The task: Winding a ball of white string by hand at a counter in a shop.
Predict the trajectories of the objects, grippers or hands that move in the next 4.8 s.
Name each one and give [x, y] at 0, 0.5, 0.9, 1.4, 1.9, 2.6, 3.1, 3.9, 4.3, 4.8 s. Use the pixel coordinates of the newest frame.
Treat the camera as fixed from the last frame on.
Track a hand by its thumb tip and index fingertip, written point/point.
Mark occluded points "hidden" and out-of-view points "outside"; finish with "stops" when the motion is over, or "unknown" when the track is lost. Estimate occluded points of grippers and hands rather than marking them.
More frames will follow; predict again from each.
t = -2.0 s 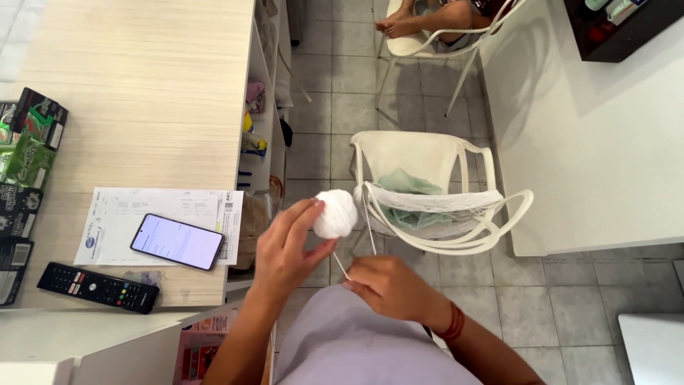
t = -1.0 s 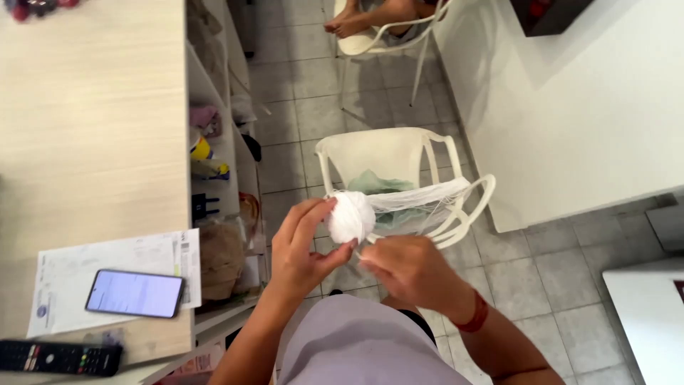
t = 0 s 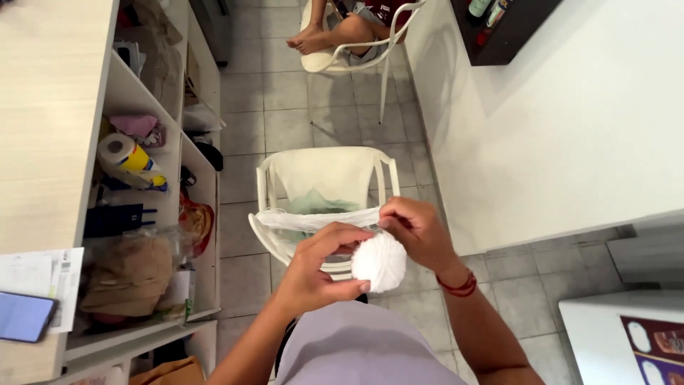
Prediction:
ball of white string: [379, 262] [387, 186] [446, 209] [433, 158] [417, 237] [263, 246] [168, 228] [160, 244] [142, 215] [144, 217]
left hand: [375, 282]/[369, 237] [386, 197]/[380, 174] [438, 226]/[435, 186] [428, 171]/[429, 147] [411, 251]/[412, 218] [258, 265]/[252, 221] [172, 247]/[149, 215] [158, 262]/[148, 222] [150, 232]/[122, 203] [148, 239]/[124, 201]
right hand: [377, 218]/[378, 226] [413, 227]/[410, 229] [438, 170]/[439, 177] [452, 227]/[460, 240] [418, 201]/[417, 203] [267, 209]/[272, 217] [185, 217]/[189, 226] [176, 203]/[181, 212] [180, 246]/[187, 256] [183, 244]/[196, 252]

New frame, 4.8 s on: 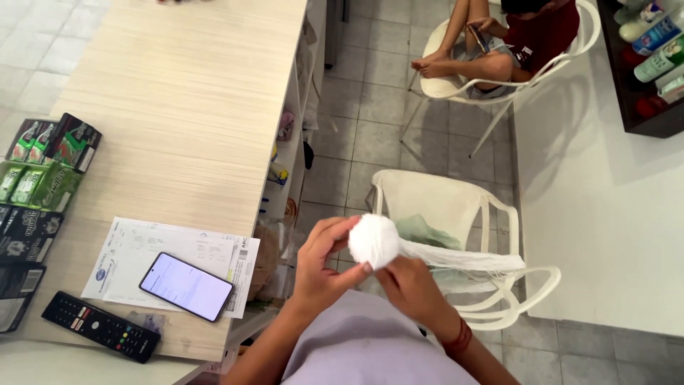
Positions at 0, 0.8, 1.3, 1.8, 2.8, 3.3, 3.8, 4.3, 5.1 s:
ball of white string: [373, 241] [423, 266] [517, 317] [599, 335] [595, 310] [638, 294] [640, 344] [586, 326] [440, 295]
left hand: [372, 263]/[357, 219] [419, 281]/[418, 246] [511, 339]/[519, 293] [608, 370]/[595, 307] [600, 330]/[579, 279] [642, 316]/[636, 274] [641, 371]/[636, 319] [597, 362]/[582, 302] [438, 322]/[434, 272]
right hand: [376, 267]/[381, 276] [439, 274]/[438, 281] [532, 281]/[532, 285] [574, 316]/[575, 312] [616, 305]/[615, 301] [567, 273]/[568, 283] [607, 369]/[591, 311] [575, 373]/[577, 382] [426, 309]/[435, 324]

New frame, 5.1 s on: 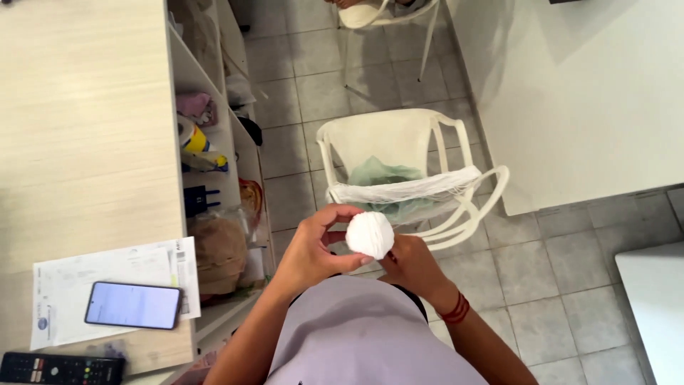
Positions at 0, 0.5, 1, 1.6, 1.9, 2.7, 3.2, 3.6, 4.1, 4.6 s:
ball of white string: [370, 235] [317, 228] [325, 241] [329, 240] [309, 216] [308, 192] [400, 215] [483, 188] [585, 172] [605, 182]
left hand: [371, 262]/[361, 215] [322, 253]/[309, 209] [328, 268]/[323, 217] [328, 264]/[325, 219] [313, 242]/[296, 199] [318, 211]/[294, 176] [395, 239]/[396, 190] [476, 209]/[482, 171] [582, 204]/[583, 138] [608, 212]/[601, 153]
right hand: [375, 249]/[388, 260] [339, 256]/[348, 263] [336, 232]/[349, 239] [329, 200]/[333, 203] [332, 240]/[347, 245] [332, 238]/[342, 244] [393, 197]/[396, 197] [504, 195]/[496, 202] [543, 157]/[549, 169] [541, 149]/[544, 168]

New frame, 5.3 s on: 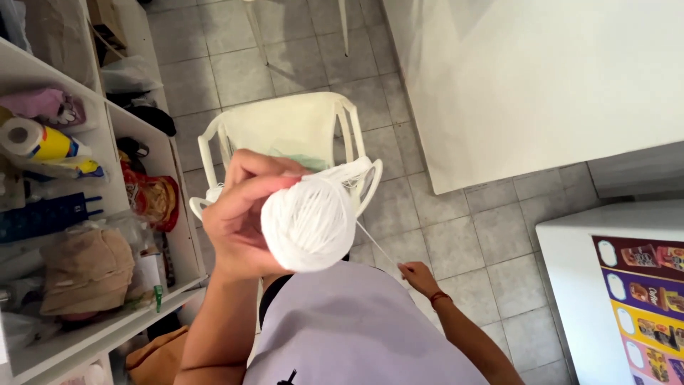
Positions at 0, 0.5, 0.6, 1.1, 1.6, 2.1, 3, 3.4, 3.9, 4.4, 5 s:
ball of white string: [309, 224] [287, 263] [261, 257] [139, 234] [57, 231] [25, 261] outside outside outside [110, 266] [280, 208]
left hand: [323, 258]/[292, 181] [282, 288]/[283, 229] [262, 286]/[259, 222] [146, 263]/[125, 212] [65, 262]/[36, 212] [29, 293]/[7, 237] outside outside outside [105, 302]/[95, 230] [288, 236]/[259, 190]
right hand: [395, 265]/[402, 280] [353, 200]/[329, 186] [310, 228]/[267, 204] [143, 251]/[162, 244] [114, 269]/[124, 269] [51, 241]/[86, 240] outside outside [143, 118]/[164, 130] [281, 189]/[279, 191] [308, 248]/[313, 255]

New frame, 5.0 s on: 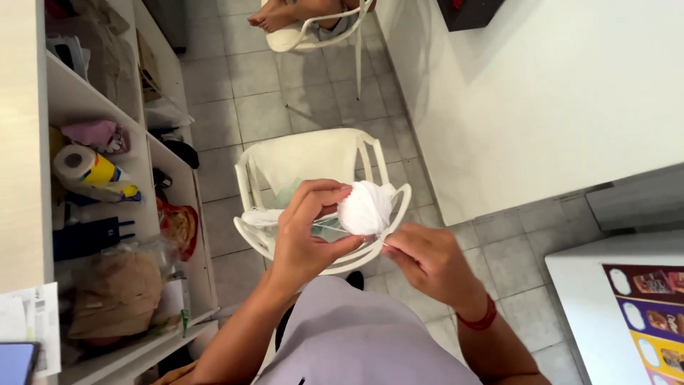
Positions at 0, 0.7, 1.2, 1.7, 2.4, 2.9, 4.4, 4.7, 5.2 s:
ball of white string: [363, 209] [390, 220] [402, 222] [431, 252] [408, 166] [472, 166] [212, 262] [143, 236] [131, 259]
left hand: [368, 234]/[347, 193] [395, 242]/[376, 207] [404, 247]/[380, 206] [425, 282]/[418, 226] [411, 188]/[397, 152] [471, 188]/[473, 140] [215, 295]/[207, 237] [154, 261]/[122, 216] [133, 289]/[127, 234]
right hand: [384, 246]/[385, 254] [419, 255]/[417, 263] [393, 249]/[405, 252] [414, 193]/[414, 203] [422, 161]/[431, 158] [438, 163]/[440, 165] [223, 214]/[235, 223] [182, 273]/[195, 277] [129, 203]/[143, 214]

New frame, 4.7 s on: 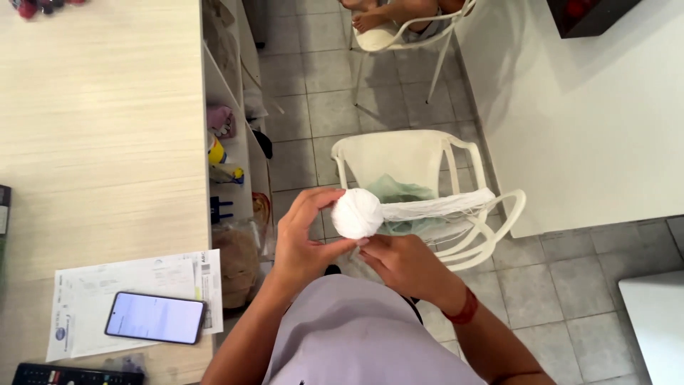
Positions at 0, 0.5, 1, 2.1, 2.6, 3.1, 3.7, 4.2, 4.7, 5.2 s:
ball of white string: [357, 214] [349, 234] [350, 231] [361, 223] [354, 206] [383, 168] [532, 169] [641, 190] [665, 117] [669, 217]
left hand: [363, 239]/[341, 194] [352, 263]/[343, 211] [352, 250]/[348, 209] [359, 250]/[351, 198] [355, 226]/[346, 186] [383, 189]/[366, 151] [524, 187]/[518, 149] [631, 215]/[630, 167] [656, 136]/[660, 109] [661, 239]/[663, 198]
right hand: [361, 253]/[369, 259] [353, 182]/[354, 194] [380, 158]/[385, 168] [352, 171]/[358, 180] [371, 186]/[374, 194] [397, 210]/[405, 223] [502, 208]/[506, 218] [621, 148]/[608, 159] [614, 165]/[629, 174] [649, 174]/[641, 182]

